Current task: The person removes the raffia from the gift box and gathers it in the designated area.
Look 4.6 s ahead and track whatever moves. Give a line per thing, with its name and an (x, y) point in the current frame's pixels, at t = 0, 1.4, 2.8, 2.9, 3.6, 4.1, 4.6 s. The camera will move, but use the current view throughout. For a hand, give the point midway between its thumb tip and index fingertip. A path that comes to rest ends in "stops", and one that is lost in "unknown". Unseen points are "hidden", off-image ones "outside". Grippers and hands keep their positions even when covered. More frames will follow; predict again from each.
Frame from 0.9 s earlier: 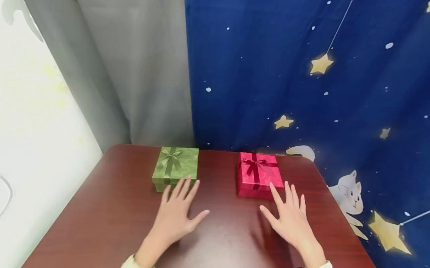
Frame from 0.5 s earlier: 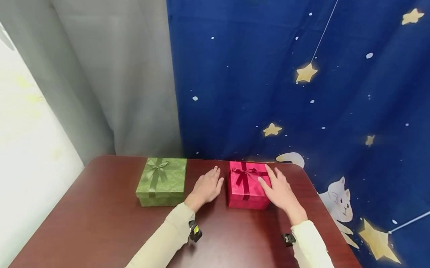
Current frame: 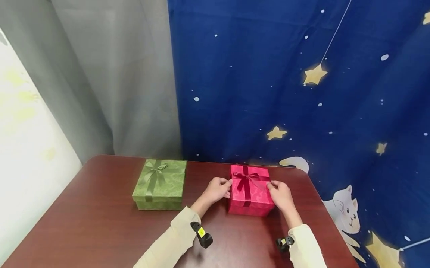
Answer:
red gift box lid: (251, 185) (261, 256) (257, 253) stops
bunch of red raffia: hidden (249, 187) (242, 183) (243, 184) (279, 159) (288, 194) (287, 200)
left hand: (228, 184) (229, 253) (231, 181) stops
right hand: (266, 183) (280, 257) (235, 189) (234, 189) (279, 166) (284, 192) (276, 185)

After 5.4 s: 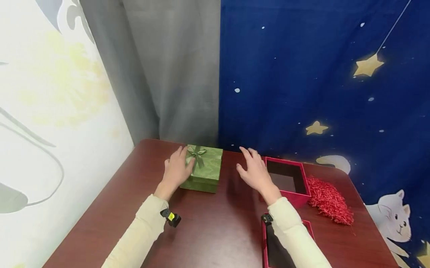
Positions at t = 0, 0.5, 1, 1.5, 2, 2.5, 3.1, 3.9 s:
green gift box lid: (202, 163) (201, 163) (202, 159) (190, 185) (188, 222) stops
bunch of red raffia: hidden hidden hidden (202, 165) (202, 165) (202, 165) (209, 167) (171, 146)
left hand: (186, 153) (180, 160) (181, 156) (168, 187) (163, 222) (183, 186) (209, 169) (167, 143)
right hand: (235, 157) (217, 162) (218, 158) (209, 191) (206, 230) (209, 193) (213, 164) (214, 165)

